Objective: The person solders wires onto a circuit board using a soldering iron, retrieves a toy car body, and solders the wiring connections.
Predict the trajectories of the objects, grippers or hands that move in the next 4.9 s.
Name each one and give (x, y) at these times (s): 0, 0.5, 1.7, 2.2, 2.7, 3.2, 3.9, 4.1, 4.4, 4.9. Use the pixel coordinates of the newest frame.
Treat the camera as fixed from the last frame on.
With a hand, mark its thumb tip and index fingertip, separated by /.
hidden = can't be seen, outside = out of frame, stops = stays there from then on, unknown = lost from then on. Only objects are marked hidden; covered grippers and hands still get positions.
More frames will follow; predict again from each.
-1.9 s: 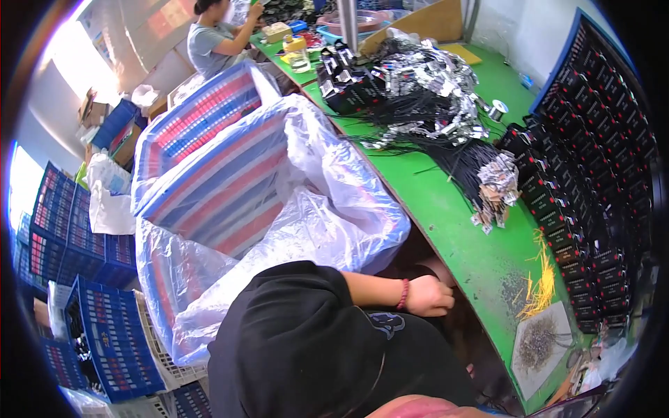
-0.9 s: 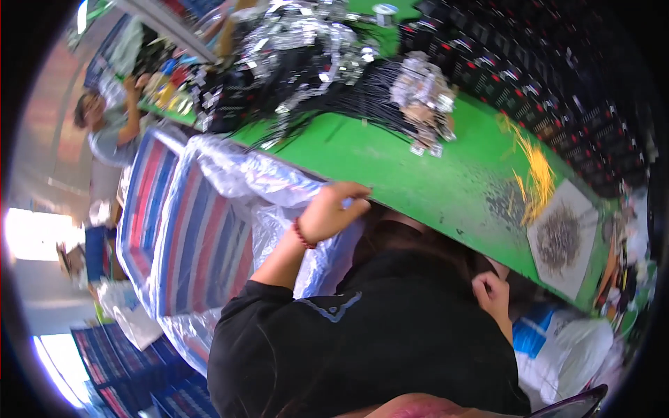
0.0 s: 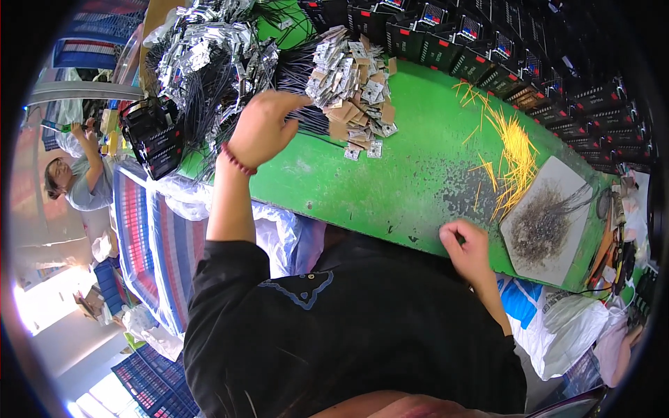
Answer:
small circuit board with black wire: (352, 153) (330, 160) (438, 236) (441, 210) (433, 208) (432, 213) (422, 231) (429, 232) (435, 204) (443, 216)
yellow and black soldering iron: hidden hidden hidden hidden hidden hidden (618, 245) (618, 245) (618, 245) (618, 259)
left hand: (295, 116)/(307, 101) (315, 156)/(319, 149) (423, 254)/(418, 253) (322, 206)/(319, 202) (248, 198)/(265, 188) (268, 199)/(270, 198) (400, 241)/(411, 221) (397, 225)/(402, 222) (352, 184)/(365, 177) (372, 191)/(384, 180)
right hand: (441, 231)/(444, 231) (390, 126)/(390, 107) (435, 242)/(422, 208) (436, 210)/(439, 199) (430, 208)/(428, 197) (429, 215)/(428, 204) (423, 233)/(422, 218) (428, 234)/(429, 220) (431, 213)/(437, 209) (608, 250)/(609, 249)

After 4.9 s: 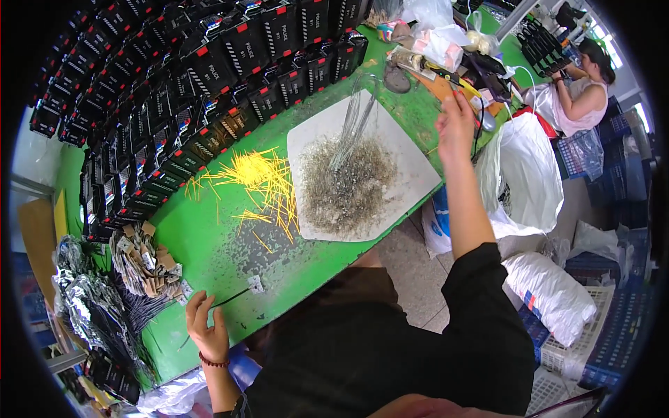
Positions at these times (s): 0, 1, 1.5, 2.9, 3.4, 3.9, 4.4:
yellow and black soldering iron: (460, 84) (401, 217) (371, 230) (425, 180) (353, 154) (358, 151) (338, 191)
short yellow wire: hidden (222, 253) (224, 266) (261, 287) (243, 302) (245, 312) (248, 310)
bundle of solder wire: (352, 131) (352, 131) (352, 131) (352, 131) (350, 118) (359, 108) (353, 139)
left hand: (215, 311)/(210, 300) (224, 269)/(221, 252) (220, 270)/(216, 266) (256, 293)/(254, 288) (239, 309)/(238, 306) (243, 316)/(240, 313) (245, 315)/(242, 312)
right hand: (441, 96)/(446, 92) (402, 216)/(395, 190) (369, 230)/(364, 215) (417, 170)/(414, 170) (356, 153)/(339, 153) (360, 151)/(344, 153) (343, 196)/(325, 198)

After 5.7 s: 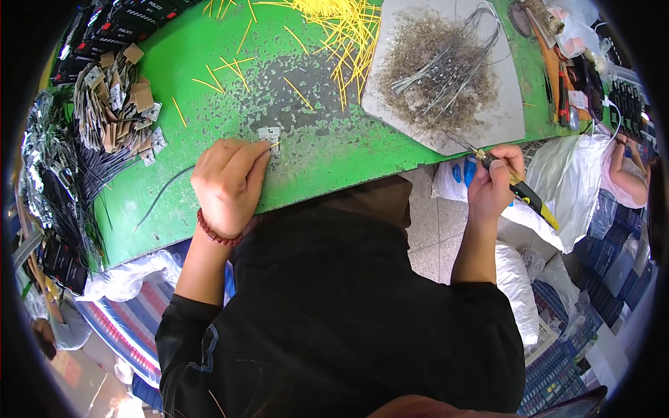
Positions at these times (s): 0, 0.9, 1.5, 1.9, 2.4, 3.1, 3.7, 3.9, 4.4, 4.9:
yellow and black soldering iron: (507, 179) (497, 182) (375, 168) (368, 171) (366, 168) (306, 150) (307, 152) (323, 147) (379, 160) (376, 169)
short yellow wire: (273, 145) (259, 156) (258, 153) (259, 153) (260, 152) (251, 169) (242, 165) hidden hidden hidden
short yellow wire: (179, 112) (179, 112) (179, 112) (179, 112) (179, 112) (179, 112) (199, 123) (247, 154) (263, 150) (263, 151)
left hand: (260, 155)/(263, 146) (247, 162)/(242, 160) (257, 156)/(251, 157) (258, 157)/(253, 157) (259, 155)/(253, 156) (193, 139)/(189, 132) (192, 132)/(185, 131) (243, 164)/(239, 153) (259, 153)/(254, 153) (258, 154)/(254, 156)
right hand: (493, 159)/(494, 151) (482, 170)/(488, 155) (342, 169)/(351, 143) (332, 172)/(344, 147) (336, 170)/(350, 139) (290, 146)/(264, 135) (289, 143)/(262, 130) (287, 142)/(282, 110) (345, 153)/(351, 137) (338, 163)/(347, 148)

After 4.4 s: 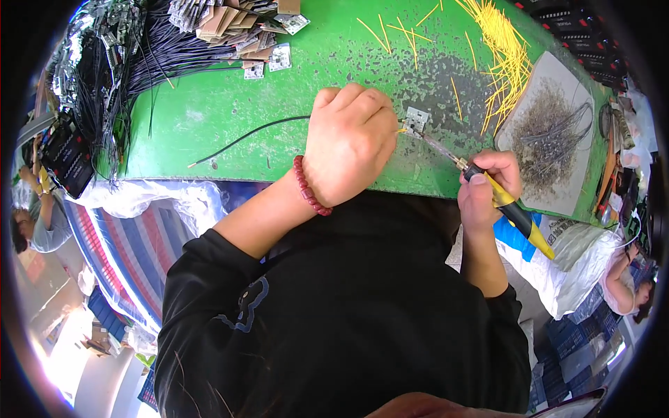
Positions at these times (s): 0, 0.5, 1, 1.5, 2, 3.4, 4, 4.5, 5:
yellow and black soldering iron: (497, 192) (489, 197) (484, 177) (486, 183) (479, 174) (540, 227) (457, 147) (455, 159) (468, 153)
short yellow wire: (401, 131) (401, 131) (398, 129) (384, 135) (384, 135) (384, 135) (384, 135) hidden hidden
chrome toy car part with black wires: hidden hidden hidden hidden hidden outside (227, 100) (196, 100) (196, 100)
left hand: (388, 129)/(388, 127) (388, 130)/(387, 130) (382, 132)/(382, 130) (240, 79)/(234, 74) (117, 64)/(118, 69) (324, 6)/outside (230, 102)/(214, 85) (377, 118)/(395, 90) (401, 137)/(405, 130)
right hand: (475, 173)/(478, 160) (459, 176)/(470, 167) (461, 155)/(473, 124) (470, 138)/(472, 115) (459, 136)/(461, 118) (457, 164)/(517, 141) (448, 127)/(429, 110) (415, 133)/(425, 116) (438, 125)/(448, 106)

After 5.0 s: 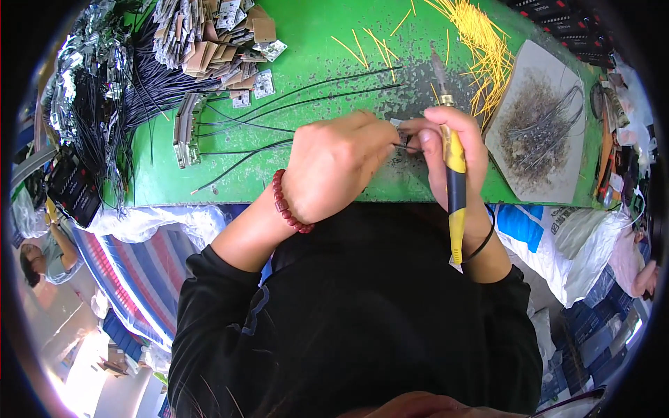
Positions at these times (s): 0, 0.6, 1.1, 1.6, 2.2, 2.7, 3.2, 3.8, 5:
yellow and black soldering iron: (454, 157) (464, 175) (463, 171) (465, 174) (498, 181) (496, 194) (487, 196) (489, 192) (495, 181)
left hand: (386, 150)/(388, 143) (396, 147)/(393, 143) (394, 150)/(392, 146) (389, 148)/(391, 145) (392, 142)/(396, 136) (392, 133)/(392, 131) (392, 132)/(391, 132) (393, 132)/(390, 133) (400, 136)/(396, 132)
right hand: (422, 132)/(428, 113) (421, 148)/(445, 132) (417, 152)/(442, 126) (421, 151)/(445, 126) (501, 179)/(475, 129) (468, 180)/(476, 166) (458, 179)/(466, 167) (462, 178)/(469, 167) (467, 150)/(470, 131)

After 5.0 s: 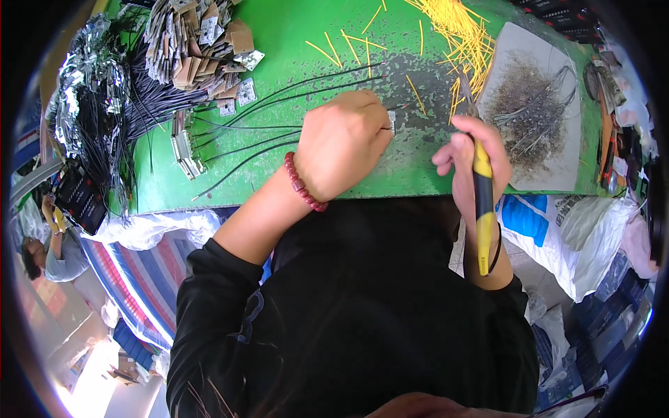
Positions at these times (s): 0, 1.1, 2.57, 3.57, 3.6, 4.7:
small circuit board with black wire: (390, 120) (398, 130) (396, 151) (396, 151) (396, 151) (399, 155)
yellow and black soldering iron: (482, 167) (464, 155) (493, 199) (488, 200) stops
left hand: (382, 130)/(378, 127) (391, 136)/(388, 130) (386, 147)/(390, 139) (388, 143)/(388, 137) (388, 144)/(388, 138) (395, 138)/(387, 136)
right hand: (450, 138)/(451, 118) (417, 130)/(443, 104) (470, 187)/(475, 174) (464, 190)/(470, 176) stops

